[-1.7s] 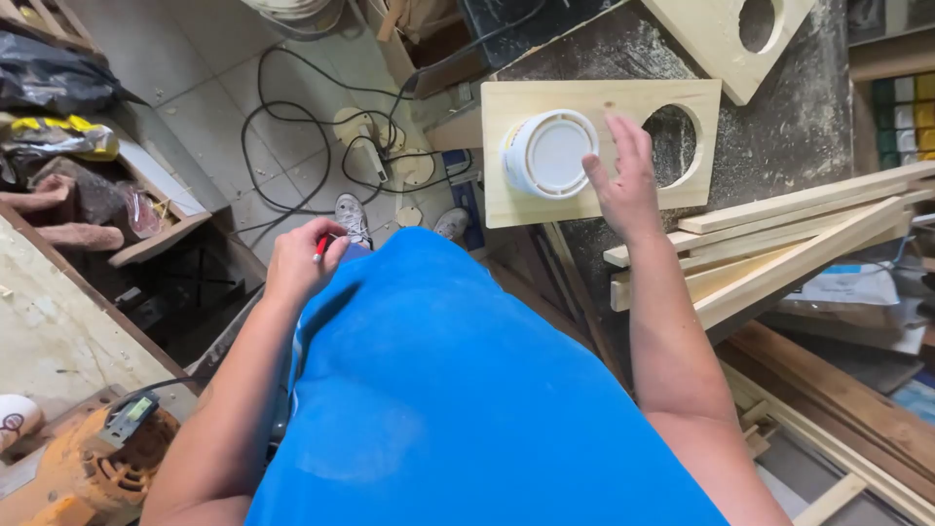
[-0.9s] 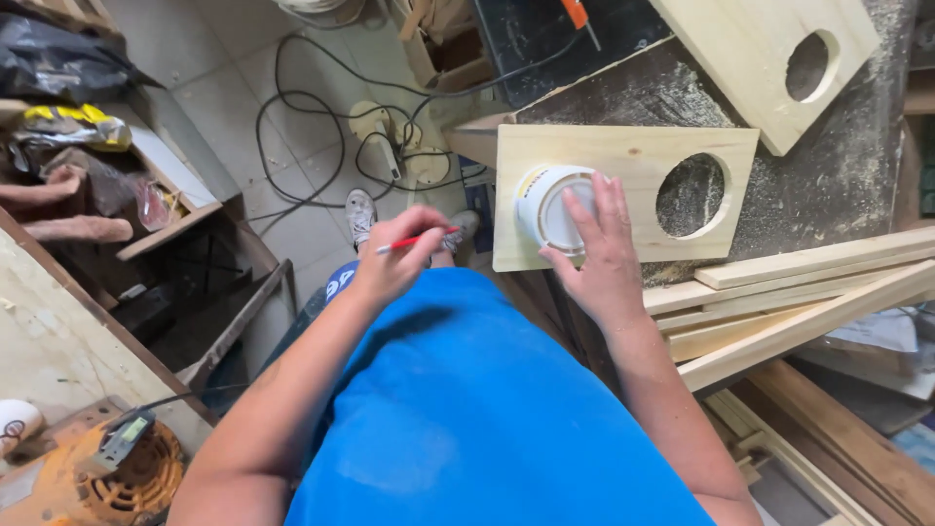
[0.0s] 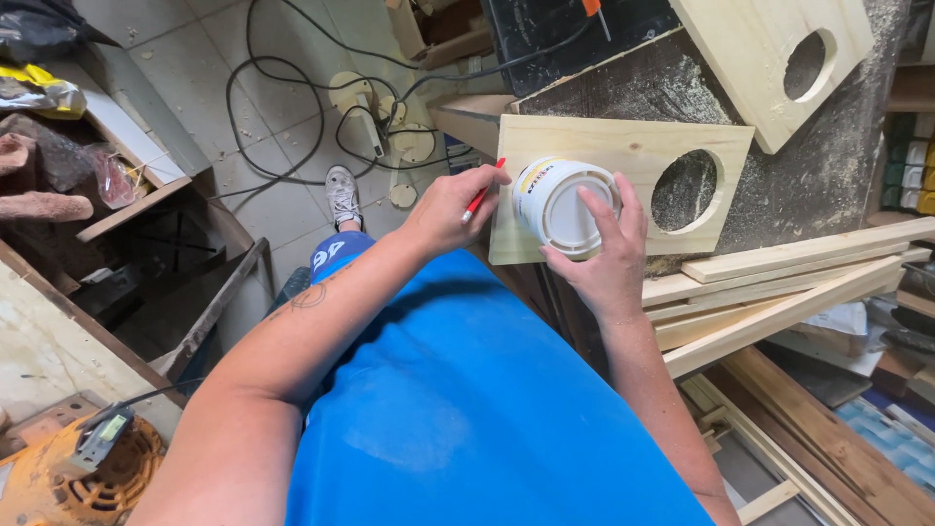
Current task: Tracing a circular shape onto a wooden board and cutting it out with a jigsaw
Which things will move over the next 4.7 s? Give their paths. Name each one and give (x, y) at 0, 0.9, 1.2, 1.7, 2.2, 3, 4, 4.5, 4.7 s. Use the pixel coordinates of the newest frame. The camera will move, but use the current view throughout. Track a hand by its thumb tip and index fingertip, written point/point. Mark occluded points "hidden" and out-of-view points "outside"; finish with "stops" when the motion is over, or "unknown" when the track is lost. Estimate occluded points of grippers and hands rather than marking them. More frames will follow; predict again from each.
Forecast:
red pencil: (482, 191) (485, 193) (484, 194) (494, 177) (506, 152) (583, 131) (581, 216) (763, 232) (600, 317)
white tub with green and yellow label: (567, 205) (567, 203) (568, 203) (564, 199) (567, 202) (570, 204) (539, 211) (537, 182) (536, 194)
left hand: (492, 198)/(509, 180) (502, 195)/(504, 192) (499, 199)/(501, 193) (505, 182)/(504, 181) (519, 161)/(517, 162) (579, 151)/(572, 149) (565, 217)/(567, 212) (759, 236)/(751, 253) (590, 324)/(608, 320)
right hand: (546, 247)/(582, 187) (547, 246)/(577, 184) (547, 246)/(578, 184) (544, 247)/(574, 185) (544, 245)/(573, 192) (561, 235)/(572, 211) (536, 229)/(550, 206) (548, 220)/(537, 201) (563, 194)/(554, 197)

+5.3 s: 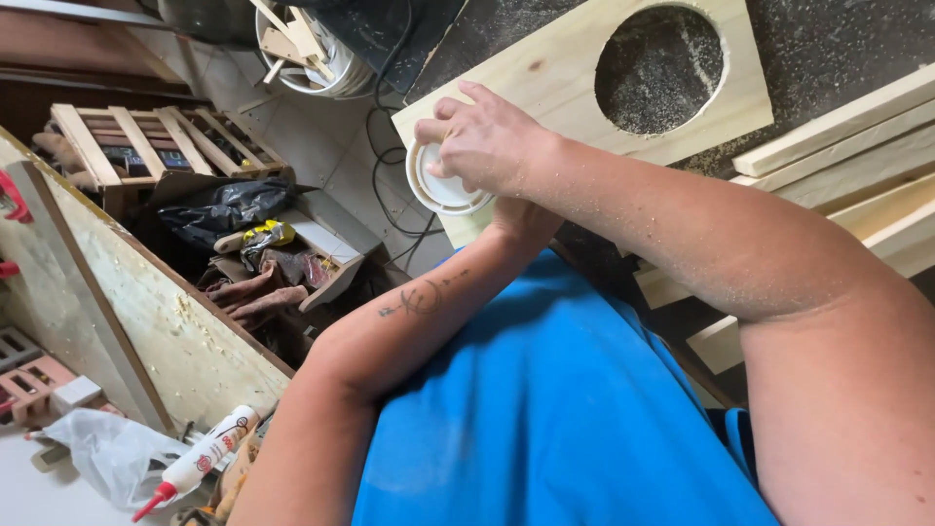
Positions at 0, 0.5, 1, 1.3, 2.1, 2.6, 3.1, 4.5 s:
red pencil: hidden hidden hidden (522, 263) (507, 228) (515, 189) (513, 184) (495, 229)
white tub with green and yellow label: (450, 172) (451, 172) (454, 172) (460, 167) (464, 166) (472, 168) (460, 169) outside
left hand: (565, 169)/(567, 152) (565, 160)/(568, 143) (543, 202)/(548, 188) (502, 235)/(505, 234) (461, 246)/(455, 236) (441, 212)/(437, 202) (435, 206)/(432, 198) (455, 244)/(446, 252)
right hand: (472, 185)/(451, 178) (475, 183)/(451, 176) (476, 183)/(454, 175) (479, 187)/(446, 175) (490, 183)/(454, 172) (497, 192)/(461, 176) (476, 207)/(453, 178) (547, 163)/(567, 116)

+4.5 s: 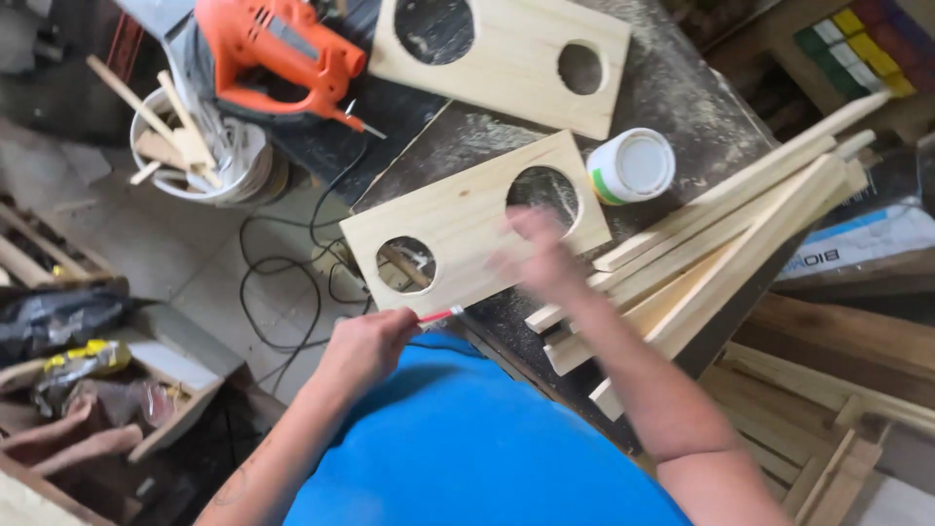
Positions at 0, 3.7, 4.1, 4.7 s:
red pencil: (435, 316) (644, 206) (644, 206) hidden
right hand: (490, 258)/(501, 225) (589, 479)/(592, 480) (758, 471)/(754, 477) (786, 475)/(780, 476)

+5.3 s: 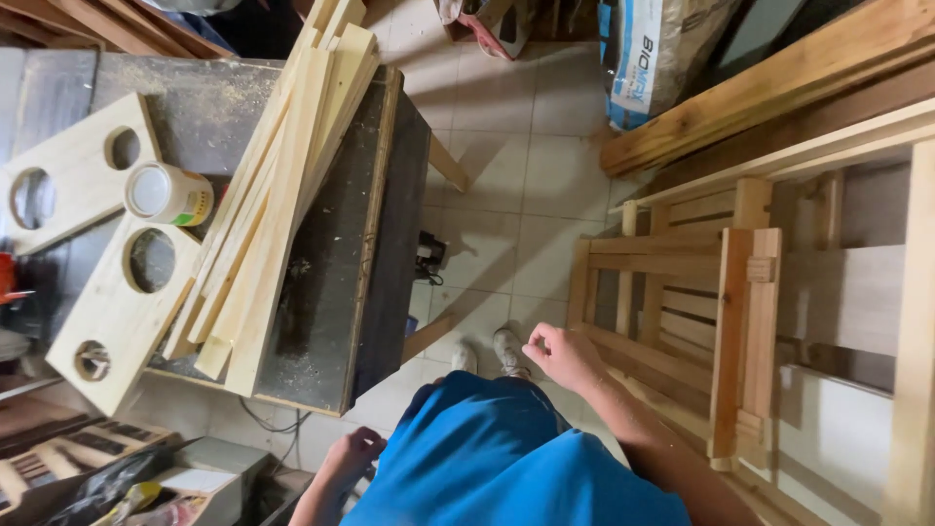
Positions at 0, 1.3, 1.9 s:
left hand: (385, 441)/(382, 448) (502, 132)/(493, 149) (481, 25)/(466, 45)
right hand: (526, 347)/(534, 352) (564, 54)/(567, 54) (509, 44)/(512, 32)

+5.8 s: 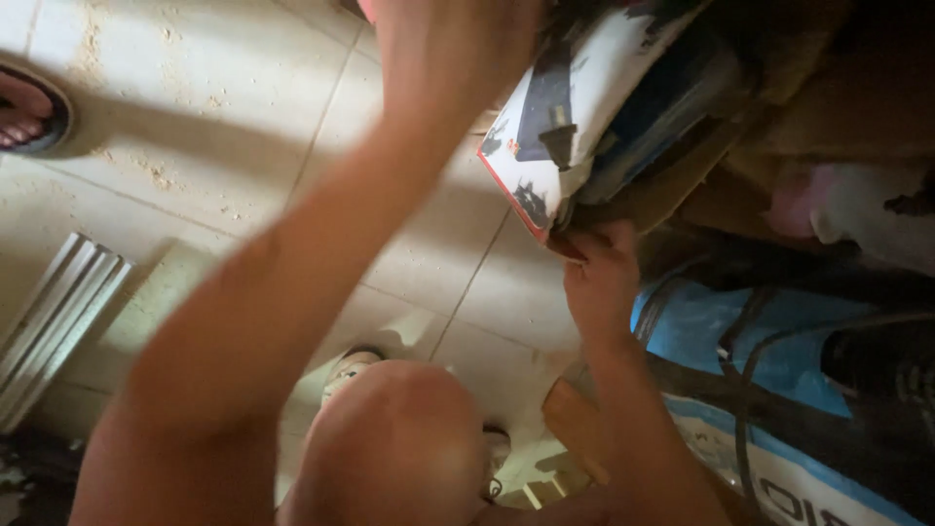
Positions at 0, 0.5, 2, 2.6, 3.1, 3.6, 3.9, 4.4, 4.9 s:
worn cardboard box: (614, 117) (495, 77) (435, 113) (591, 87) hidden hidden hidden hidden hidden
left hand: (553, 26)/(495, 10) (406, 186)/(412, 197) (360, 258)/(379, 244) (533, 83)/(533, 50) (475, 173)/(467, 164) outside outside outside outside
right hand: (577, 252)/(565, 228) (444, 203)/(436, 212) (406, 277)/(398, 280) (553, 137)/(562, 72) (462, 391)/(479, 362) outside outside outside unknown

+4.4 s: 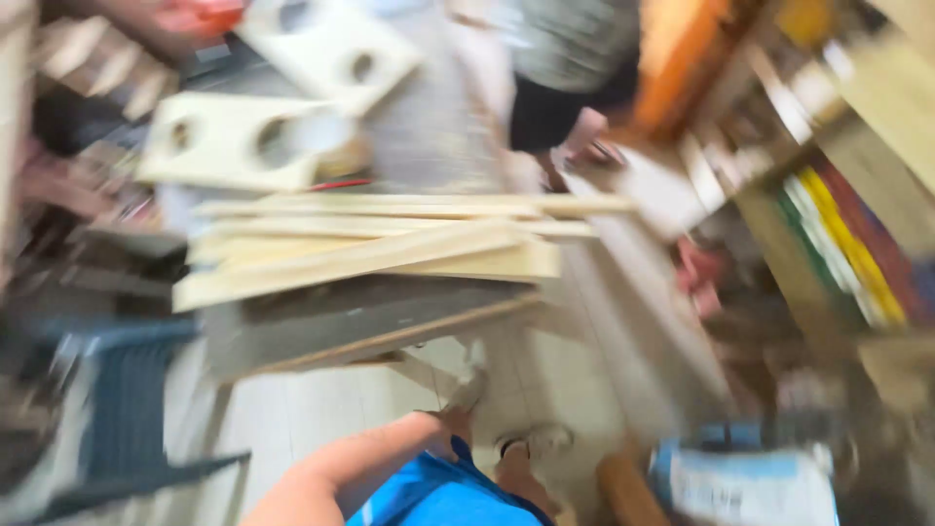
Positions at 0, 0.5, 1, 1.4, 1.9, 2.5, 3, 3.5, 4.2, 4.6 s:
left hand: (458, 466)/(463, 453) (327, 457)/(322, 455) (239, 477)/(248, 479) (198, 502)/(210, 505) (127, 517)/(141, 520) (112, 464)/(124, 468) (72, 350)/(85, 353) (110, 267)/(119, 269) (132, 232)/(139, 233) (124, 220)/(128, 219)

